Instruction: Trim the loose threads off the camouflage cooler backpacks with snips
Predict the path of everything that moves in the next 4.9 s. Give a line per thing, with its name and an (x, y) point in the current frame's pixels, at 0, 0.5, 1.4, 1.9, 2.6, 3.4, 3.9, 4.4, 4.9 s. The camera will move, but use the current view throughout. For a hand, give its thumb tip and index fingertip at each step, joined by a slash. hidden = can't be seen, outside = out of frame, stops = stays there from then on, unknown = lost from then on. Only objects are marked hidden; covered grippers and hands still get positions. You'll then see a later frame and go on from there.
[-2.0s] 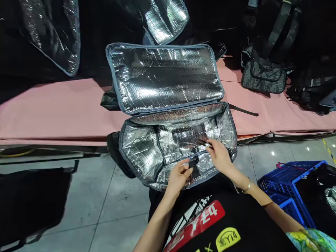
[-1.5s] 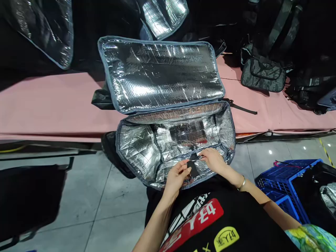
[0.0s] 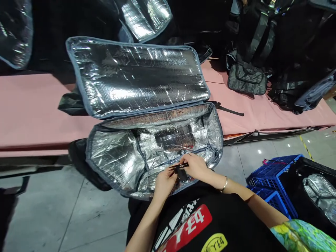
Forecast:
foil-lined camouflage cooler backpack: (150, 122) (147, 123) (151, 126) (152, 127) (146, 153) stops
red-handled thread snips: (182, 166) (232, 148) (224, 148) (219, 148) (202, 142) (206, 147) (204, 152) (206, 149) (203, 154)
left hand: (179, 173)/(180, 166) (129, 188)/(126, 184) (99, 170)/(99, 168) (155, 120)/(162, 125) (165, 154)/(171, 157) (182, 148)/(186, 151) stops
right hand: (183, 167)/(181, 163) (227, 148)/(228, 150) unknown

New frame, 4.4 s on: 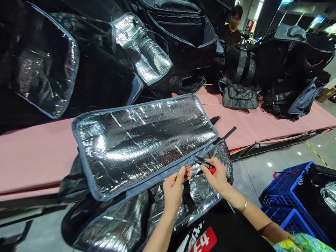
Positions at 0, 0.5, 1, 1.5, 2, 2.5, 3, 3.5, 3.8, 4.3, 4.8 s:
foil-lined camouflage cooler backpack: (155, 177) (155, 177) (156, 177) (156, 176) (157, 171) (158, 168) (156, 166) stops
red-handled thread snips: (207, 166) (204, 171) (202, 171) (205, 167) (200, 149) (195, 144) (198, 141) (194, 140) (192, 140) (198, 139) (203, 133)
left hand: (186, 168)/(189, 169) (185, 169)/(190, 171) (184, 169)/(190, 171) (185, 168)/(190, 169) (188, 169)/(190, 166) (179, 153)/(179, 157) (175, 152)/(178, 156) (175, 152)/(176, 157) (172, 153)/(177, 155) (174, 151)/(178, 154) (174, 151)/(178, 154)
right hand: (204, 167)/(205, 163) (200, 172)/(200, 169) (198, 172)/(197, 169) (201, 167)/(200, 164) (203, 149)/(196, 150) (194, 147)/(194, 146) (193, 143)/(188, 145) (188, 147)/(185, 145) (184, 148)/(183, 147) (193, 141)/(190, 142) (194, 140)/(190, 144)

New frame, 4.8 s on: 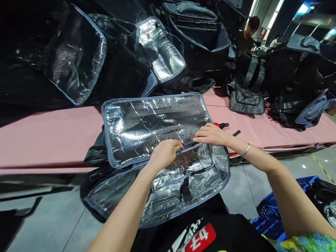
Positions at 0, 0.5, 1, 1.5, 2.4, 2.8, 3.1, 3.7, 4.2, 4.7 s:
foil-lined camouflage cooler backpack: (160, 158) (160, 158) (165, 157) (168, 158) (168, 160) (168, 161) (168, 161) (168, 163) (170, 162) (176, 160)
red-handled thread snips: (207, 132) (208, 133) (200, 140) (205, 147) (189, 168) (189, 168) (192, 170) (191, 162) stops
left hand: (179, 146)/(181, 149) (179, 146)/(181, 150) (177, 149)/(182, 150) (144, 167)/(151, 171) (157, 175)/(160, 180) (158, 176)/(160, 180) (157, 176)/(161, 181) (157, 177)/(162, 180) (137, 183)/(144, 180) unknown
right hand: (198, 138)/(194, 142) (198, 139)/(196, 141) (198, 144)/(194, 139) (204, 146)/(197, 151) (185, 170)/(187, 167) (185, 170)/(186, 168) (186, 170)/(188, 169) (189, 163)/(189, 160) (197, 157)/(188, 160) (196, 157)/(189, 160)

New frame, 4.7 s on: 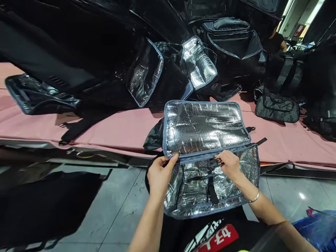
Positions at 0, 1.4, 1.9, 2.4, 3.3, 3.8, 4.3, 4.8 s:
foil-lined camouflage cooler backpack: (206, 157) (195, 158) (190, 157) (190, 158) (190, 160) stops
red-handled thread snips: (220, 162) (230, 159) (229, 163) (229, 168) (229, 171) (235, 168) (229, 171) (232, 169)
right hand: (223, 158)/(216, 160) (223, 157)/(223, 155) (224, 150)/(227, 157) (223, 156)/(226, 164) (226, 171)/(226, 168) (232, 166)/(233, 163) (225, 172)/(226, 169) (227, 169)/(230, 167)

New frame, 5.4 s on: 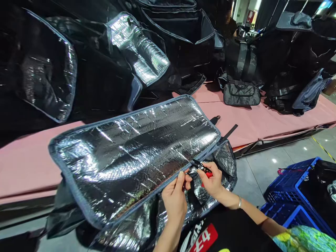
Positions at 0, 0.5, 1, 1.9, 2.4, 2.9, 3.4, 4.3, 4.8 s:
foil-lined camouflage cooler backpack: (148, 179) (149, 179) (151, 178) (155, 178) (160, 175) (158, 175) (158, 175) (157, 175) (151, 177)
red-handled thread snips: (203, 169) (203, 170) (200, 172) (196, 159) (189, 148) (194, 142) (202, 142) (187, 147) (200, 136)
left hand: (184, 173)/(188, 173) (184, 173)/(187, 173) (184, 173)/(188, 179) (182, 170)/(187, 170) (170, 167)/(172, 165) (167, 160)/(170, 163) (168, 159)/(169, 162) (170, 161)/(171, 164) (159, 156)/(160, 160)
right hand: (200, 171)/(202, 166) (200, 172)/(200, 168) (196, 175)/(195, 170) (198, 155)/(190, 159) (190, 150)/(188, 152) (188, 145)/(187, 141) (191, 149)/(190, 153) (184, 151)/(183, 150) (196, 140)/(189, 142)

